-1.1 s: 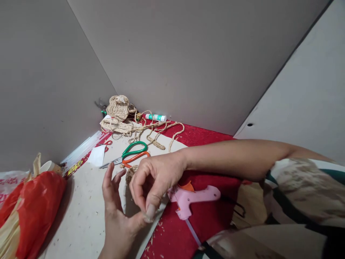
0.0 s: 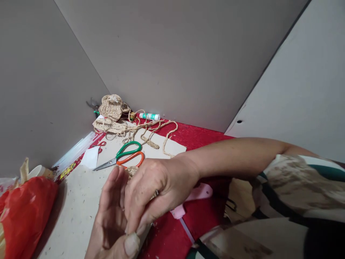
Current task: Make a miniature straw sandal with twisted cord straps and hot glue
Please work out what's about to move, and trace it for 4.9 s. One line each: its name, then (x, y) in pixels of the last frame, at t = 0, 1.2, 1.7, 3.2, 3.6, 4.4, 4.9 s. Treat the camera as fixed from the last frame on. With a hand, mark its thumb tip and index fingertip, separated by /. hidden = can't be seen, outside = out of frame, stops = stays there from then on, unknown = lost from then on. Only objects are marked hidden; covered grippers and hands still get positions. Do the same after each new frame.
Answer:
long tangled straw cord: (144, 126) (144, 126) (144, 126) (136, 113) (145, 130) stops
left hand: (136, 229)/(119, 172) (130, 209)/(125, 173) (106, 217)/(103, 189) (113, 180)/(113, 183) (123, 188)/(107, 176) (145, 204)/(113, 185) (153, 223)/(104, 186)
right hand: (141, 234)/(140, 237) (135, 206)/(138, 215) (131, 174)/(133, 176) (132, 103)/(128, 99) (122, 187)/(123, 184) (149, 218)/(146, 208) (142, 225)/(151, 224)

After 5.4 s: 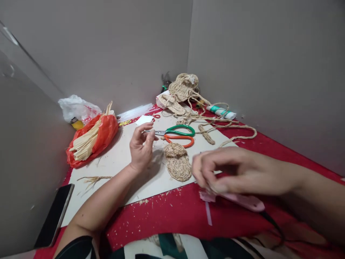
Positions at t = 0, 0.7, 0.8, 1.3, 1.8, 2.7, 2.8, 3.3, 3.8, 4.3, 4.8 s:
short braided straw cord with frayed end: (97, 178) (107, 177) (108, 177) (155, 165) (174, 168) (175, 168) (175, 168) (176, 174) (177, 175) (178, 170) (177, 153)
left hand: (154, 131)/(153, 127) (100, 179)/(104, 173) (100, 179)/(103, 179) (143, 175)/(145, 173) (158, 169)/(162, 167) (161, 172)/(172, 170) (162, 172)/(172, 170) (163, 176)/(173, 173) (161, 176)/(172, 172) (167, 172)/(172, 168) (160, 158)/(161, 154)
right hand: (212, 190)/(220, 193) (194, 194)/(203, 185) (192, 192)/(196, 186) (187, 153)/(189, 158) (188, 183)/(191, 183) (202, 175)/(207, 180) (201, 175)/(206, 181) (202, 187)/(206, 186) (201, 190)/(207, 188) (202, 172)/(204, 176) (195, 150)/(203, 159)

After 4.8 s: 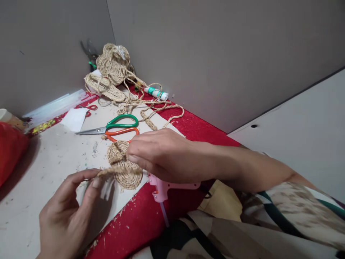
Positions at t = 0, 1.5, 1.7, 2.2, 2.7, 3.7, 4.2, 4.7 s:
short braided straw cord with frayed end: (114, 170) (90, 168) (94, 167) (91, 169) (90, 171) (98, 171) (72, 231) outside
left hand: (96, 182)/(97, 175) (115, 183)/(105, 181) (114, 182)/(107, 176) (112, 182)/(103, 182) (114, 179)/(105, 185) (108, 190)/(99, 181) outside/(77, 241) unknown
right hand: (135, 159)/(146, 169) (113, 188)/(119, 181) (117, 187)/(120, 180) (120, 182)/(118, 189) (123, 181)/(133, 187) (110, 199)/(111, 186) unknown

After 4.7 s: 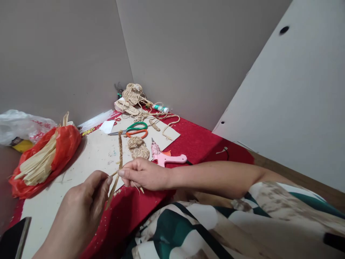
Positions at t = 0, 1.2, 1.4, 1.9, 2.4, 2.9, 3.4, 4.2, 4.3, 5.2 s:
short braided straw cord with frayed end: (121, 158) (122, 156) (119, 159) (113, 160) (123, 165) (114, 164) (111, 165) (108, 163) (109, 161) (114, 165)
left hand: (112, 183)/(110, 193) (114, 191)/(113, 192) (118, 181)/(113, 188) (119, 170)/(117, 170) (122, 177)/(118, 192) (115, 173)/(117, 188) (116, 173)/(118, 185) (115, 171)/(114, 180) (115, 170)/(114, 178) (114, 173)/(113, 184)
right hand: (113, 176)/(127, 187) (120, 162)/(127, 174) (117, 164)/(126, 177) (114, 173)/(123, 181) (122, 179)/(126, 183) (124, 171)/(131, 175) (116, 191)/(120, 191) (117, 201)/(124, 197) (118, 169)/(118, 165) (117, 176)/(120, 181)

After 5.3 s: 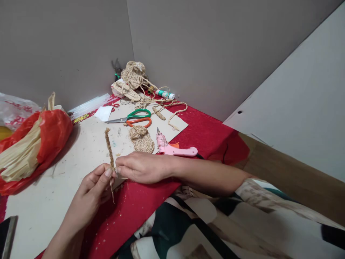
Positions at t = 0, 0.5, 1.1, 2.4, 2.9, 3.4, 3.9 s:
short braided straw cord with frayed end: (112, 158) (112, 160) (114, 156) (110, 157) (108, 157) (107, 160) (109, 167)
left hand: (114, 170)/(113, 179) (115, 174)/(117, 183) (116, 176)/(116, 161) (98, 166)/(99, 185) (113, 175)/(108, 181) (114, 174)/(116, 175) (114, 179)/(115, 190)
right hand: (118, 172)/(123, 177) (110, 178)/(127, 182) (119, 170)/(120, 178) (108, 170)/(117, 178) (110, 169)/(118, 178) (116, 177)/(121, 183) (120, 179)/(127, 181)

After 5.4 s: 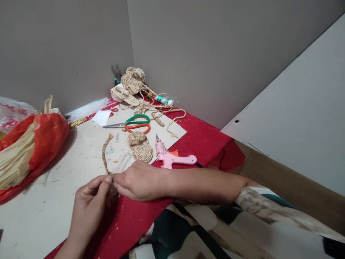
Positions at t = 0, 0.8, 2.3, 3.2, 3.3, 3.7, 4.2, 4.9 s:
short braided straw cord with frayed end: (106, 165) (114, 164) (110, 162) (113, 151) (112, 152) (108, 157) (96, 167) (95, 167)
left hand: (113, 178)/(114, 186) (113, 175)/(112, 186) (109, 186)/(111, 189) (118, 191)/(118, 196) (117, 187)/(115, 193) (95, 176)/(101, 177) (105, 177)/(107, 175) (106, 178)/(102, 178)
right hand: (115, 188)/(118, 184) (112, 200)/(116, 193) (113, 174)/(118, 186) (112, 162)/(116, 173) (111, 163)/(116, 174) (110, 171)/(117, 181) (107, 187)/(114, 195) (107, 185)/(111, 194)

